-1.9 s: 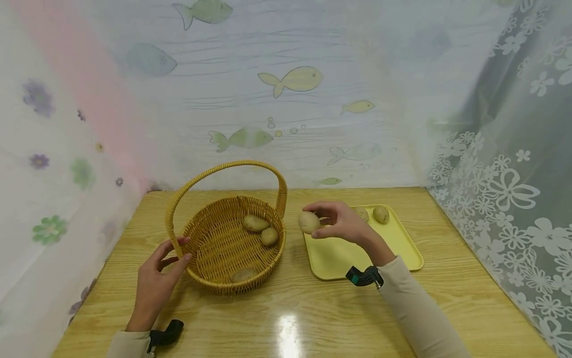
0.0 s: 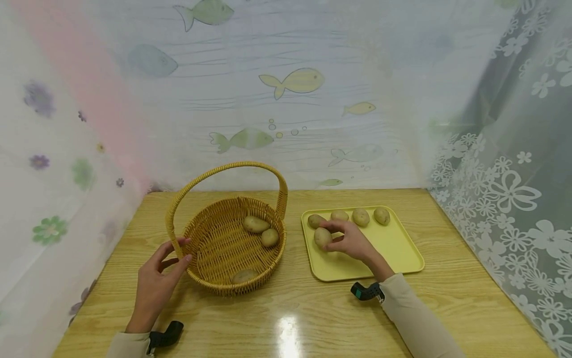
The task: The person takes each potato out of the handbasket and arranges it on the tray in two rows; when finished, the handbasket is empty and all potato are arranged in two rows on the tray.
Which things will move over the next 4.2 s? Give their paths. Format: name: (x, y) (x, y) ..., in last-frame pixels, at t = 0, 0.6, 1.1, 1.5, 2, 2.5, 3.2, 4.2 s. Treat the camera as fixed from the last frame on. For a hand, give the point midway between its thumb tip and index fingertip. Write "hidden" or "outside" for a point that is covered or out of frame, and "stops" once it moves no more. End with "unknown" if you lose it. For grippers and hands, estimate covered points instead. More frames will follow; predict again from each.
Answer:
right hand: (319, 237) (318, 238) (318, 238) (317, 237) (319, 229) (300, 220) (260, 216) (234, 209)

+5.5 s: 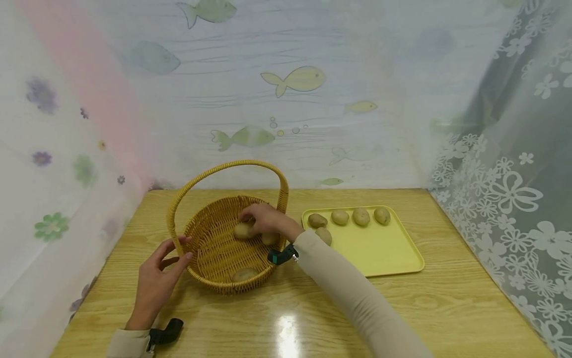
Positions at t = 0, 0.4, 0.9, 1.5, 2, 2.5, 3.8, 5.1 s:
long potato: (247, 231) (245, 231) (242, 225) (243, 222) (244, 222) (248, 221) (268, 221) (298, 218)
right hand: (241, 227) (239, 231) (236, 225) (238, 223) (239, 223) (243, 222) (262, 222) (291, 218)

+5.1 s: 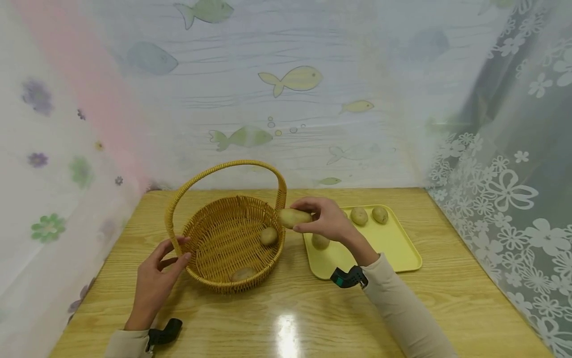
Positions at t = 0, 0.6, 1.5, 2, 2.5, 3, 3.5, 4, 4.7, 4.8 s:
long potato: (296, 218) (307, 216) (324, 216) (331, 219) (338, 222) (343, 223) (343, 228) (343, 231) stops
right hand: (289, 217) (300, 217) (317, 216) (325, 218) (331, 221) (336, 222) (338, 227) (339, 230) stops

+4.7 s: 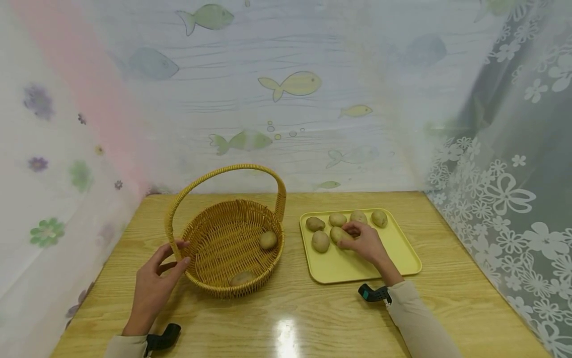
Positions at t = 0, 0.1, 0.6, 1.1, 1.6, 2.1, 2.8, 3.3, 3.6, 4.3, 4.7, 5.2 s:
small round potato: (268, 241) (268, 241) (268, 241) (268, 241) (268, 241) (268, 241) (268, 241) (268, 241) (266, 242) (250, 239) (240, 240) (241, 242)
right hand: (337, 235) (337, 235) (338, 235) (341, 232) (329, 218) (294, 225) (255, 231) (252, 236) (254, 238) (238, 236) (230, 238) (232, 242)

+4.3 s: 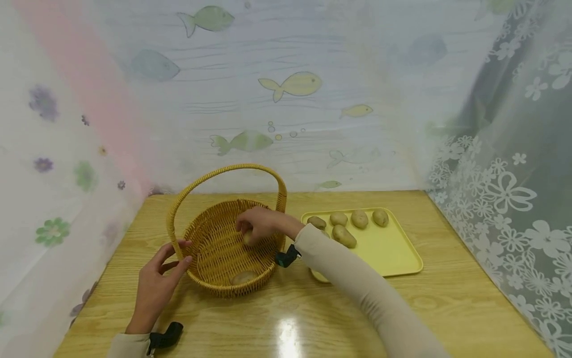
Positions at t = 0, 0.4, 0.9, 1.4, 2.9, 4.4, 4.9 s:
small round potato: (251, 239) (241, 240) (242, 241) (242, 240) (247, 229) (255, 229) (257, 228)
right hand: (239, 236) (231, 237) (234, 241) (238, 242) (241, 231) (249, 230) (251, 230)

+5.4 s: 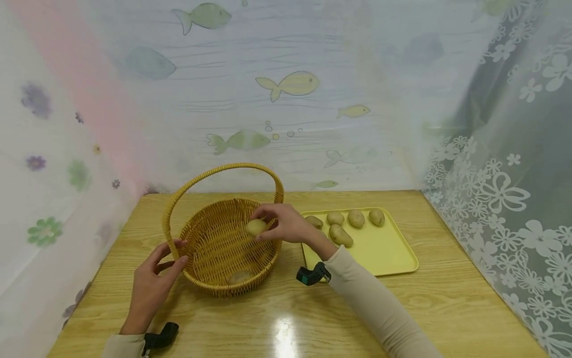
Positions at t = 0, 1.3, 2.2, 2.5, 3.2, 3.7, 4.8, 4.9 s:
small round potato: (256, 228) (276, 225) (286, 223) (290, 222) (300, 220) (311, 220) (335, 221) (336, 221)
right hand: (251, 229) (270, 228) (281, 225) (285, 224) (296, 221) (307, 220) (330, 221) (332, 221)

